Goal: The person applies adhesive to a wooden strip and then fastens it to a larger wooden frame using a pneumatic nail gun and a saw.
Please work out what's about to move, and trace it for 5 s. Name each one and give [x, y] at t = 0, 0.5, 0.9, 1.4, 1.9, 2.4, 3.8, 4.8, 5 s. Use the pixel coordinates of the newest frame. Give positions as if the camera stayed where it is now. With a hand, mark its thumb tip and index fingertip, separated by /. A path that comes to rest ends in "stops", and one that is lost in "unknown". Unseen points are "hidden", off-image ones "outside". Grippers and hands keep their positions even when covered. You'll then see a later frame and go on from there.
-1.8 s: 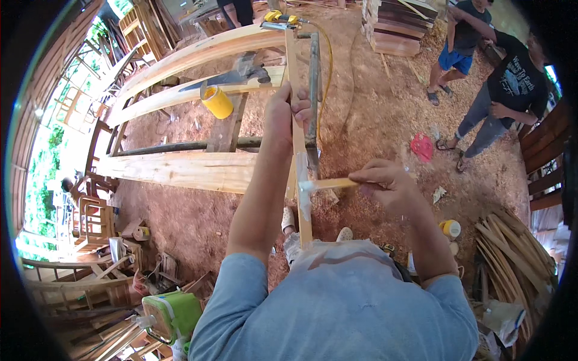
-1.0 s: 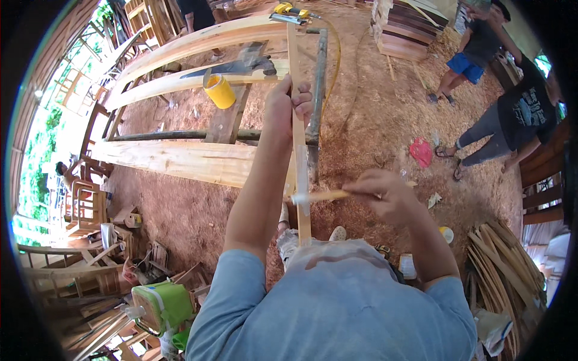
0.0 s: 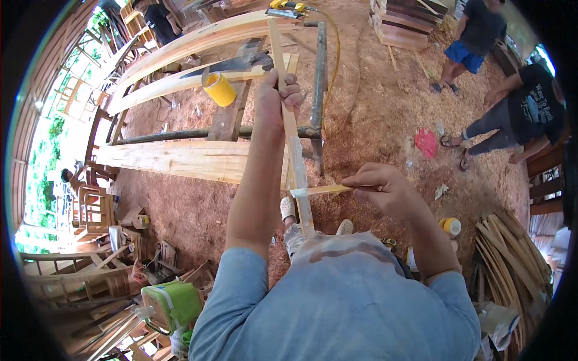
long thin wooden strip: [289, 122] [280, 121] [265, 121] [276, 120] [284, 113] [263, 104] [214, 249] [182, 204] [176, 193]
wooden glue spreader stick: [343, 188] [343, 189] [328, 155] [309, 141] [310, 130] [332, 213] [226, 74] [227, 59] [227, 59]
left hand: [272, 66]/[284, 72] [266, 65]/[274, 68] [257, 64]/[262, 71] [267, 62]/[270, 67] [272, 60]/[279, 67] [231, 62]/[237, 65] [221, 248]/[224, 252] [205, 191]/[206, 195] [198, 193]/[199, 197]
right hand: [357, 198]/[346, 185] [353, 197]/[344, 184] [334, 169]/[323, 161] [310, 144]/[295, 138] [315, 134]/[301, 130] [335, 208]/[322, 205] [245, 66]/[249, 63] [398, 159]/[399, 159] [463, 211]/[457, 210]

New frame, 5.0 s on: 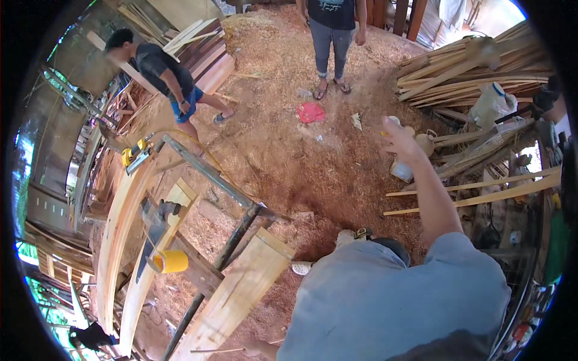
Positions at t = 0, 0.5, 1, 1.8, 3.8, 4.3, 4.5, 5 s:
long thin wooden strip: [237, 349] [264, 352] [294, 354] outside [183, 315] [177, 271] [238, 256] [242, 238]
left hand: [247, 332]/[251, 333] [262, 344]/[268, 344] [292, 348]/[298, 348] outside [156, 327]/[156, 324] [181, 273]/[186, 270] [246, 241]/[246, 237] [261, 226]/[260, 227]
right hand: [386, 117]/[382, 120] [325, 112]/[328, 113] [236, 221]/[227, 217] [139, 326]/[137, 325] [369, 186]/[364, 183] [333, 228]/[329, 228] [271, 241]/[257, 239] [250, 203]/[238, 210]

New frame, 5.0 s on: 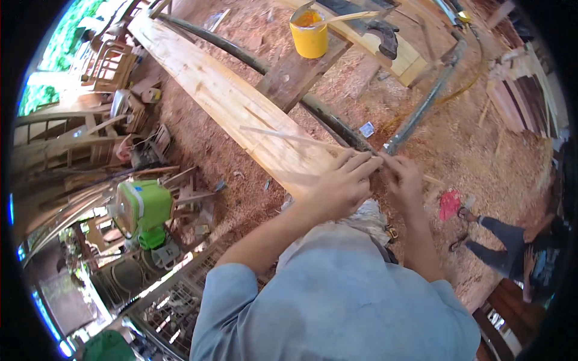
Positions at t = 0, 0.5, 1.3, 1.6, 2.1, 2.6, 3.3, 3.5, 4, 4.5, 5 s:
long thin wooden strip: [348, 152] [384, 171] [379, 165] [376, 162] [372, 159] [372, 156] [373, 150] [373, 151] [373, 145] [380, 138] [377, 147]
left hand: [363, 189]/[361, 185] [287, 220]/[284, 219] [316, 216]/[312, 215] [315, 212]/[310, 213] [318, 212]/[313, 213] [316, 212]/[313, 214] [310, 207]/[309, 211] [311, 205]/[309, 209] [326, 196]/[314, 186] [332, 197]/[329, 172] [337, 200]/[328, 178]
right hand: [390, 167]/[385, 150] [413, 158]/[411, 152] [389, 152]/[390, 146] [379, 157]/[382, 153] [373, 155]/[377, 153] [372, 154]/[374, 147] [351, 185]/[336, 166] [342, 189]/[331, 169] [340, 187]/[330, 168] [338, 190]/[332, 172] [357, 190]/[374, 178]

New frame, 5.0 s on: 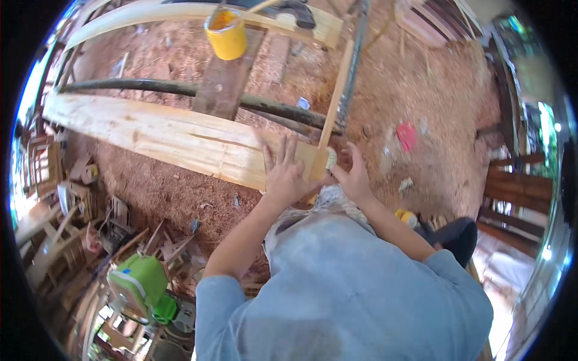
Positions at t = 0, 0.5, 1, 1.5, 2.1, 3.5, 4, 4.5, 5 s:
long thin wooden strip: [331, 117] [325, 122] [328, 119] [333, 127] [328, 125] [324, 116] [323, 124] [327, 127] [325, 130]
left hand: [318, 181]/[300, 166] [316, 159]/[305, 140] [320, 132]/[299, 115] [293, 111]/[280, 101] [300, 171]/[301, 148] [313, 157]/[314, 151] [305, 176]/[315, 171] [310, 178]/[317, 174] [307, 181]/[311, 178]
right hand: [332, 164]/[340, 146] [303, 186]/[301, 177] [302, 186]/[304, 179] [313, 194]/[311, 191] [311, 192]/[307, 191] [309, 179]/[306, 178] [307, 182]/[305, 180] [315, 186]/[308, 181] [312, 189]/[307, 181]

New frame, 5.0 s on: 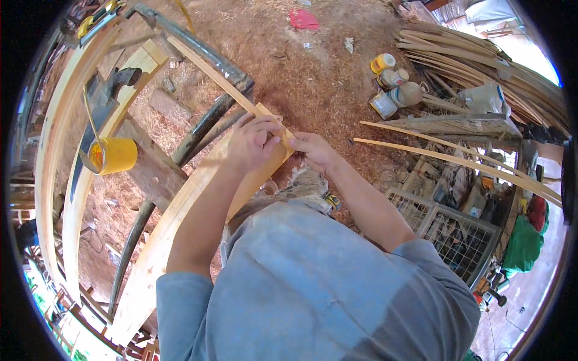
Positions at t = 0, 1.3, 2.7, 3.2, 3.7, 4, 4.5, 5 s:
long thin wooden strip: [237, 96] [230, 90] [231, 83] [234, 91] [243, 100] stops
left hand: [277, 137]/[277, 131] [296, 149]/[284, 137] [301, 140]/[296, 144] [287, 134]/[280, 153] [281, 130]/[279, 140] [280, 132]/[280, 155] [284, 126]/[283, 149] [286, 137]/[287, 156]
right hand: [289, 136]/[280, 136] [288, 140]/[285, 137] [272, 116]/[259, 113] [266, 116]/[258, 117] [281, 100]/[271, 94] [271, 121]/[247, 139] [276, 118]/[250, 136] [277, 122]/[249, 139]

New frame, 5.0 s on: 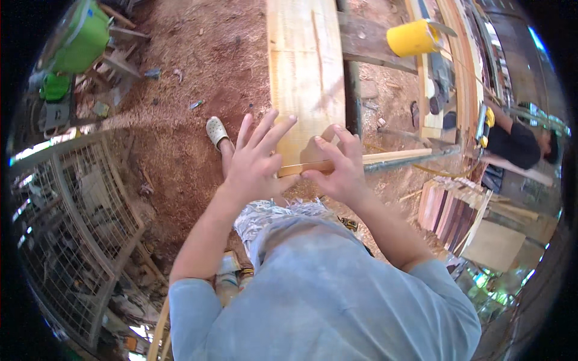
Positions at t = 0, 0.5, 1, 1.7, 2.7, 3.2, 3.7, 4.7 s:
long thin wooden strip: [357, 161] [373, 158] [353, 156] [347, 162] [372, 156] [360, 157] [363, 156] [348, 164]
yellow pneumatic nail gun: [485, 125] [485, 125] [485, 125] [468, 122] [347, 324] outside [329, 244] [318, 195]
left hand: [294, 172]/[276, 160] [288, 172]/[302, 144] [274, 171]/[272, 145] [269, 174]/[260, 152] [290, 174]/[291, 150] [292, 169]/[290, 148] [292, 167]/[292, 141] [291, 176]/[309, 150]
right hand: [309, 172]/[320, 138] [296, 175]/[310, 148] [466, 146]/[462, 146] [468, 130]/[466, 135] [342, 324]/[338, 322] outside [320, 230]/[322, 230] [303, 176]/[304, 177]

